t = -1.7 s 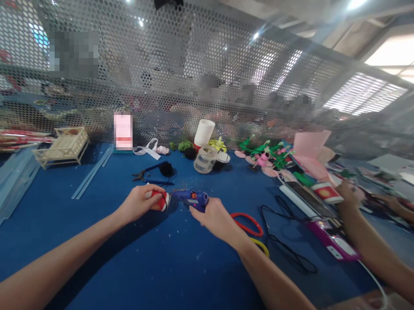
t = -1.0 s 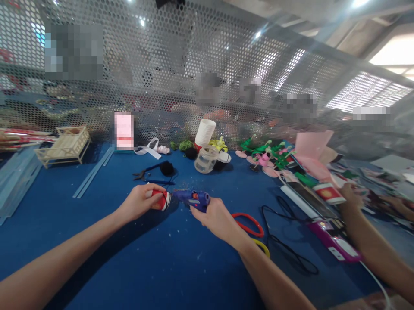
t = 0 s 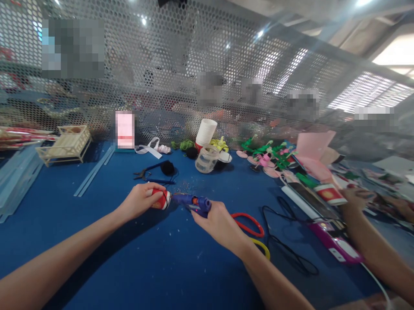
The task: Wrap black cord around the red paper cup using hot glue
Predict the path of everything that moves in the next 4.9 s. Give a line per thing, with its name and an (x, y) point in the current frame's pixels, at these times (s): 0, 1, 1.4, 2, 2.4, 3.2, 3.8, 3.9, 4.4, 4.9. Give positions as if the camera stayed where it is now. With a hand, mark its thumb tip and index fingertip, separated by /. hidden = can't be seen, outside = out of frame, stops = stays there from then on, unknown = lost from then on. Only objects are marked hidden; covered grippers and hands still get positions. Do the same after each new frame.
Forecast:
red paper cup: (161, 200) (161, 199) (161, 199) (160, 189) (166, 195) (164, 198) (165, 194) stops
blue hot glue gun: (196, 204) (195, 199) (196, 205) (206, 181) (209, 183) (213, 186) stops
black cord: (167, 199) (167, 198) (167, 198) (169, 192) (177, 194) (181, 188) (181, 189) (181, 190) (179, 190) (179, 193)
left hand: (162, 192)/(165, 191) (163, 192)/(166, 192) (164, 193)/(166, 191) (164, 188)/(168, 185) (167, 202)/(174, 197) (170, 193)/(171, 188) (168, 195)/(170, 189) (167, 196)/(169, 189) (162, 198)/(166, 191) (163, 197)/(166, 190)
right hand: (197, 211)/(199, 217) (195, 206)/(199, 212) (196, 212)/(200, 218) (208, 183)/(210, 191) (185, 179)/(179, 190) (183, 166)/(184, 174) (181, 168)/(182, 177) (180, 169)/(181, 178) (176, 172)/(178, 180) (174, 176)/(177, 184)

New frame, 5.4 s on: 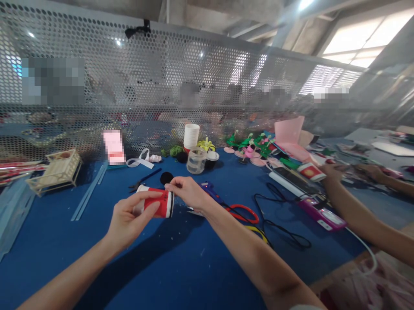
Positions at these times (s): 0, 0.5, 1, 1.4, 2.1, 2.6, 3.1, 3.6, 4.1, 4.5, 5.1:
red paper cup: (157, 203) (157, 203) (157, 206) (157, 204) (165, 206) (169, 203) (161, 210) (166, 215) (165, 217) (161, 220) (159, 219)
blue hot glue gun: (207, 187) (207, 187) (207, 187) (207, 187) (207, 187) (207, 187) (207, 187) (207, 187) (202, 186) (202, 177) (197, 214)
black cord: (173, 199) (172, 199) (172, 200) (172, 198) (178, 204) (182, 203) (175, 207) (177, 212) (173, 213) (168, 214) (167, 215)
left hand: (159, 204)/(160, 197) (158, 204)/(161, 197) (159, 205)/(162, 198) (160, 203)/(163, 196) (168, 205)/(169, 194) (171, 211)/(171, 185) (167, 201)/(171, 192) (171, 208)/(174, 203) (172, 209)/(173, 208) (165, 214)/(168, 212) (164, 209)/(166, 211)
right hand: (165, 185)/(171, 192) (164, 186)/(170, 193) (164, 186)/(169, 194) (177, 189)/(177, 196) (179, 199)/(179, 206) (184, 196)/(183, 201) (183, 202)/(181, 207) (183, 201)/(175, 195) (209, 193)/(212, 192) (203, 193)/(204, 188) (192, 226)/(196, 230)

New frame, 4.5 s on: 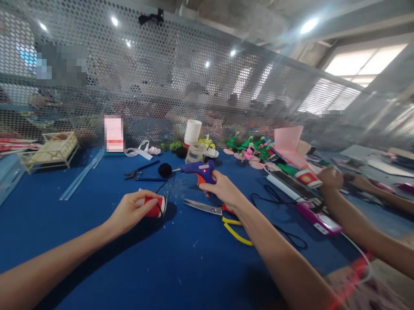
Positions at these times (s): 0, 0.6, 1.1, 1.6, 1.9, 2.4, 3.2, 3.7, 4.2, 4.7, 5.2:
blue hot glue gun: (200, 171) (191, 206) (192, 211) (191, 217) (192, 215) (191, 218) (188, 207) (189, 202) (189, 207) (190, 206) (190, 215)
right hand: (200, 185)/(201, 180) (185, 215)/(189, 220) (190, 217)/(194, 221) (193, 222)/(194, 226) (194, 222)/(195, 225) (194, 225)/(196, 228) (190, 211)/(193, 218) (187, 210)/(193, 215) (189, 214)/(194, 219) (190, 213)/(194, 218) (192, 222)/(192, 226)

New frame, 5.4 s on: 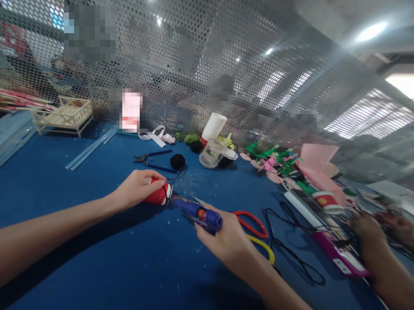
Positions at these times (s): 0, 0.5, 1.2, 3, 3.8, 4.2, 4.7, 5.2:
red paper cup: (158, 193) (159, 193) (159, 195) (162, 191) (162, 198) (165, 202) stops
blue hot glue gun: (200, 214) (201, 208) (202, 205) (221, 185) stops
black cord: (167, 191) (167, 192) (167, 193) (173, 191) (181, 186) (182, 190) (180, 193) (178, 195)
left hand: (166, 182)/(165, 184) (166, 182)/(166, 184) (167, 184)/(167, 187) (166, 190)/(170, 187) (172, 189)/(170, 184) (175, 195)/(173, 191) stops
right hand: (201, 221)/(199, 225) (201, 217)/(206, 223) (202, 211)/(206, 219) unknown

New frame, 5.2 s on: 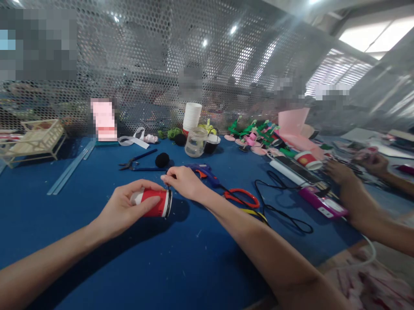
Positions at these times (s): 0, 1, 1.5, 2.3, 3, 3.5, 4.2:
red paper cup: (154, 202) (144, 189) (143, 189) (143, 190) (145, 189) stops
black cord: (169, 194) (157, 184) (157, 184) (157, 184) (159, 185) (160, 185) (163, 186)
left hand: (161, 197)/(162, 192) (150, 180)/(148, 178) (149, 177)/(148, 176) (149, 177)/(147, 176) (150, 180)/(151, 178) (151, 183)/(154, 179) (152, 183)/(154, 179)
right hand: (162, 176)/(169, 186) (162, 186)/(160, 193) (162, 187)/(159, 194) (161, 191)/(159, 195) (162, 182)/(161, 189) (164, 185)/(162, 192) (162, 175)/(164, 188)

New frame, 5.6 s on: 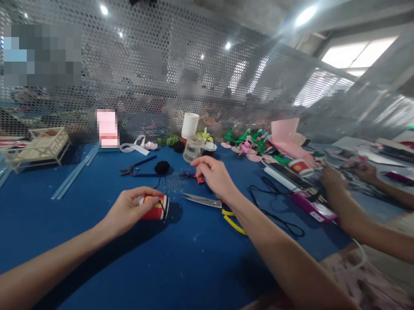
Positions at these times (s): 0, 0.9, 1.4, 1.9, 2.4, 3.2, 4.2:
blue hot glue gun: (192, 174) (191, 182) (190, 195) stops
right hand: (199, 166)/(191, 165) (191, 195)/(189, 198) (189, 206)/(197, 211) (192, 209)/(203, 214) stops

